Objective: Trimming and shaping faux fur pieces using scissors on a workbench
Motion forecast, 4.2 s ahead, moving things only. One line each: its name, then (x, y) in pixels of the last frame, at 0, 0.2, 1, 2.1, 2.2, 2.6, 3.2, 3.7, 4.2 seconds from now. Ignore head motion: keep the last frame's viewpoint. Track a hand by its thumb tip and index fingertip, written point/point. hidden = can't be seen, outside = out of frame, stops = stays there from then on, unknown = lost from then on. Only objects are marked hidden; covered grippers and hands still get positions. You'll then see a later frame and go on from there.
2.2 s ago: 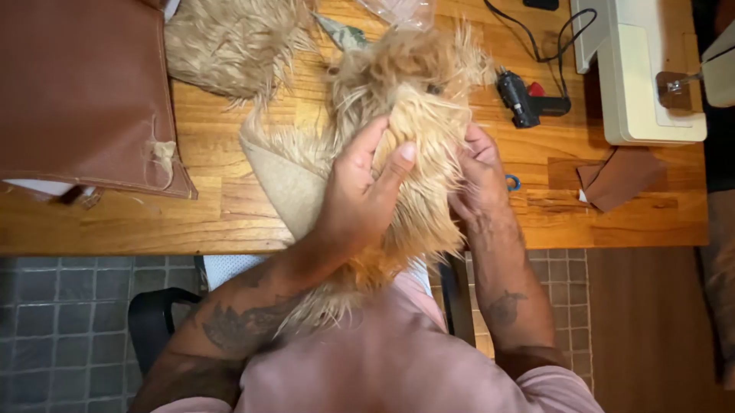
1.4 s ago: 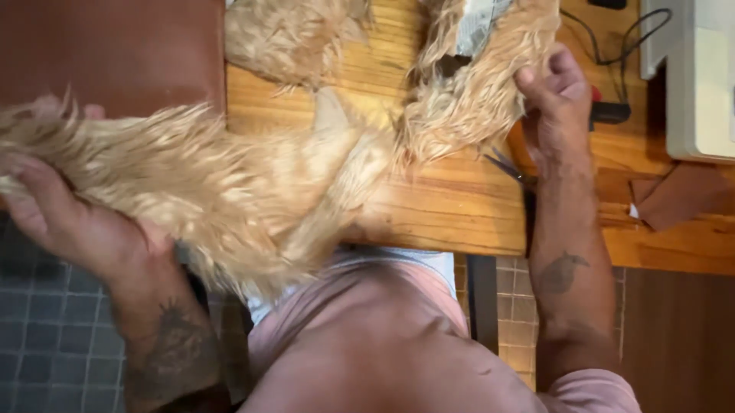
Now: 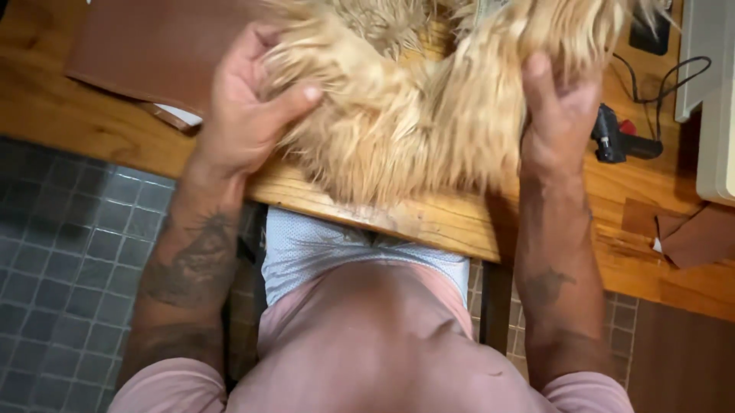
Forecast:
long tan faux fur strip: (419, 115) (432, 149) (442, 209) (402, 105) (396, 89) (315, 114) (385, 181) (285, 223) (302, 209)
left hand: (321, 92)/(300, 38) (354, 101)/(329, 19) (416, 166)/(401, 70) unknown
right hand: (534, 55)/(542, 48) (614, 79)/(620, 75) (438, 242)/(449, 171) (512, 166)/(510, 138) (528, 151)/(534, 113) (422, 146)/(428, 92) (441, 198)/(445, 211) (436, 275)/(438, 261) (433, 181)/(423, 188)

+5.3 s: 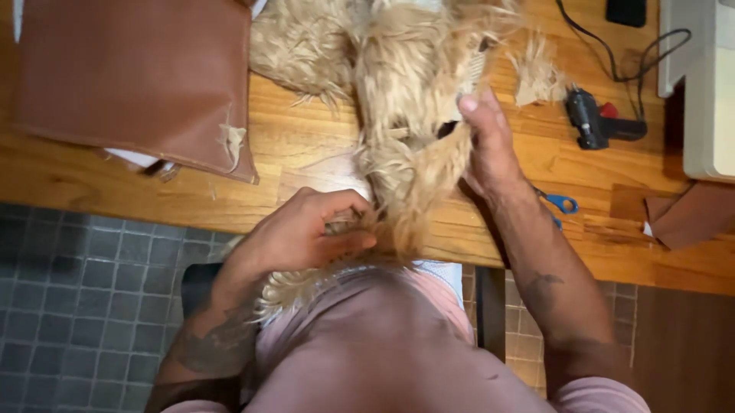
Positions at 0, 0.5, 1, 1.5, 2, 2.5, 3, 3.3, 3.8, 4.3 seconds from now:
long tan faux fur strip: (316, 270) (367, 239) (331, 226) (373, 255) (399, 271) (390, 271) (395, 232) (397, 225) (422, 258) (417, 236)
fur-covered newspaper mask: (419, 103) (395, 122) (362, 114) stops
left hand: (372, 242)/(372, 225) (367, 237)/(361, 223) (328, 225)/(324, 199) (331, 287)/(324, 259) (401, 238)/(406, 226) (360, 261)/(359, 236) (279, 220)/(280, 194) (283, 190)/(268, 172) (416, 310)/(392, 216) (384, 241)/(394, 221)
right hand: (464, 98)/(458, 71) (441, 122)/(414, 134) (396, 221)/(385, 191) (412, 253)/(420, 246) (390, 261)/(403, 177) (444, 231)/(448, 227) (570, 201)/(574, 214) (587, 203)/(590, 215) (423, 248)/(424, 216) (462, 195)/(461, 175)

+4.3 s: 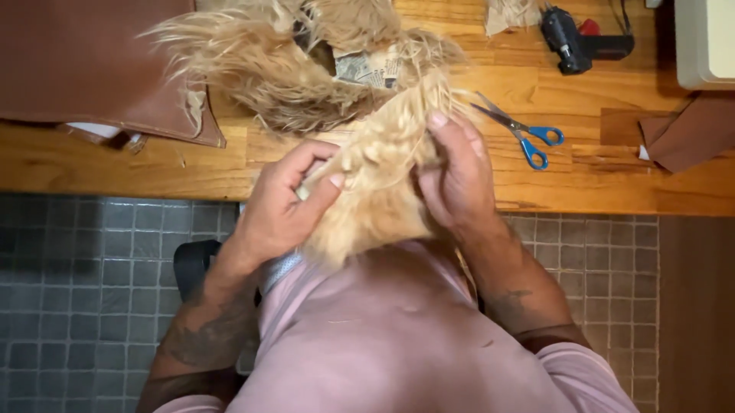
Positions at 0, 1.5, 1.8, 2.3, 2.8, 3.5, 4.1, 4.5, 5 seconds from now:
long tan faux fur strip: (379, 172) (325, 77) (327, 84) (327, 72) (336, 149) (393, 134) (403, 113) (404, 107) (410, 103)
left hand: (342, 178)/(350, 156) (314, 36)/(318, 39) (323, 49)/(315, 43) (288, 34)/(299, 6) (323, 194)/(335, 164) (389, 120)/(378, 101) (357, 97)/(346, 65) (361, 92)/(349, 63) (347, 78)/(319, 41)
right hand: (422, 124)/(420, 105) (406, 75)/(411, 77) (404, 77)/(411, 75) (394, 72)/(412, 77) (422, 103)/(432, 104) (432, 156)/(437, 160) (425, 123)/(430, 120) (426, 115)/(435, 114) (435, 108)/(434, 111)

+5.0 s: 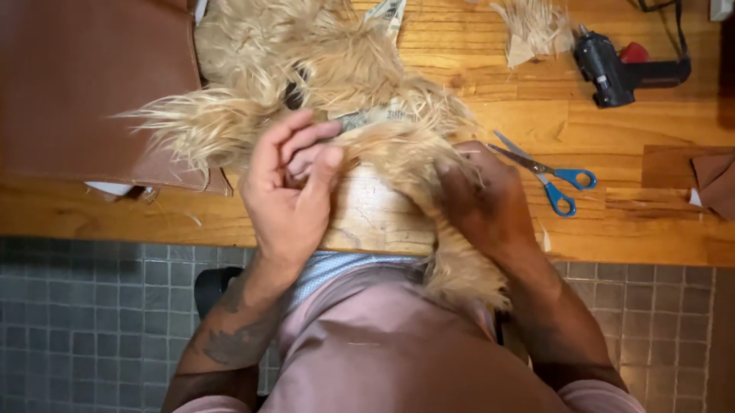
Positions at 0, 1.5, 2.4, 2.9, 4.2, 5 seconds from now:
long tan faux fur strip: (413, 166) (346, 231) (327, 165) (340, 160) (345, 158) (350, 156)
left hand: (342, 150)/(311, 113) (325, 211)/(338, 168) (323, 165)/(292, 153) (333, 173)/(301, 133) (327, 150)/(319, 118) (326, 145)/(319, 123)
right hand: (443, 163)/(443, 165) (412, 171)/(402, 178) (405, 117)/(414, 118) (389, 110)/(406, 109) (410, 108)/(415, 107) (427, 153)/(404, 115)

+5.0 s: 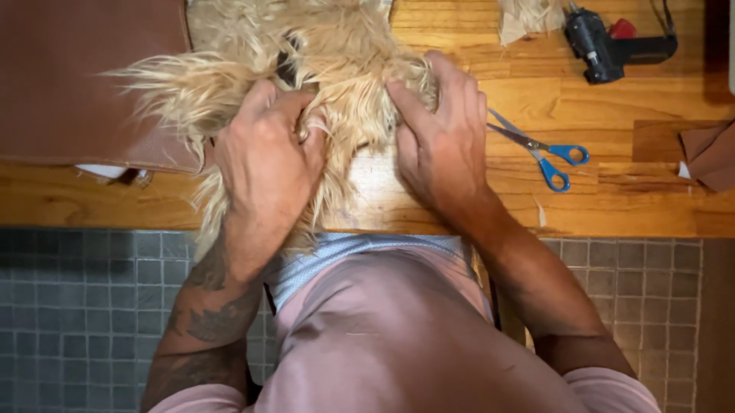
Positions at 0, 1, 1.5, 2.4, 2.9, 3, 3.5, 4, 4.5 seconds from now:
long tan faux fur strip: (342, 128) (328, 170) (342, 212) (386, 225) (391, 221) (390, 223) (386, 231) stops
left hand: (318, 117)/(310, 95) (300, 154)/(296, 145) (325, 223)/(320, 195) (389, 188)/(399, 172) (391, 175)/(411, 171) (391, 175)/(411, 171) (418, 194)/(411, 201) (417, 186)/(400, 198) (421, 180)/(422, 184)
right hand: (419, 125)/(395, 85) (379, 157)/(378, 148) (366, 155)/(380, 151) (410, 161)/(421, 130) (496, 113)/(495, 113) (493, 122)/(492, 118) (503, 120)/(503, 127) (511, 110)/(510, 119) (421, 173)/(415, 160)

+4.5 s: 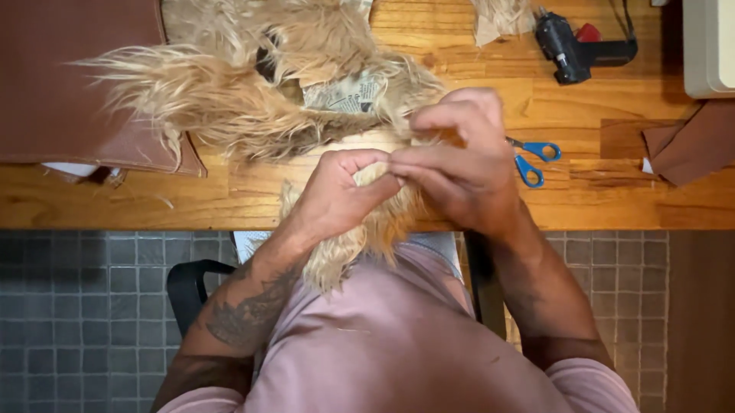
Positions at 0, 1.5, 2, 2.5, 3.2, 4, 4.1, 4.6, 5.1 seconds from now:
long tan faux fur strip: (367, 224) (380, 214) (352, 195) (332, 135) (341, 135) (336, 139) (339, 136) (343, 133) (329, 171)
left hand: (405, 177)/(405, 181) (404, 169)/(410, 170) (317, 192)/(322, 184) (310, 115)/(291, 103) (327, 114)/(312, 108) (314, 79)/(309, 72) (313, 78)/(312, 76) (341, 97)/(320, 94) (321, 149)/(318, 144)
right hand: (404, 169)/(399, 156) (403, 163)/(416, 153) (428, 134)/(439, 120) (402, 96)/(405, 94) (390, 75)/(396, 78) (394, 67)/(408, 63) (391, 69)/(402, 42) (383, 70)/(381, 51) (383, 128)/(404, 64)

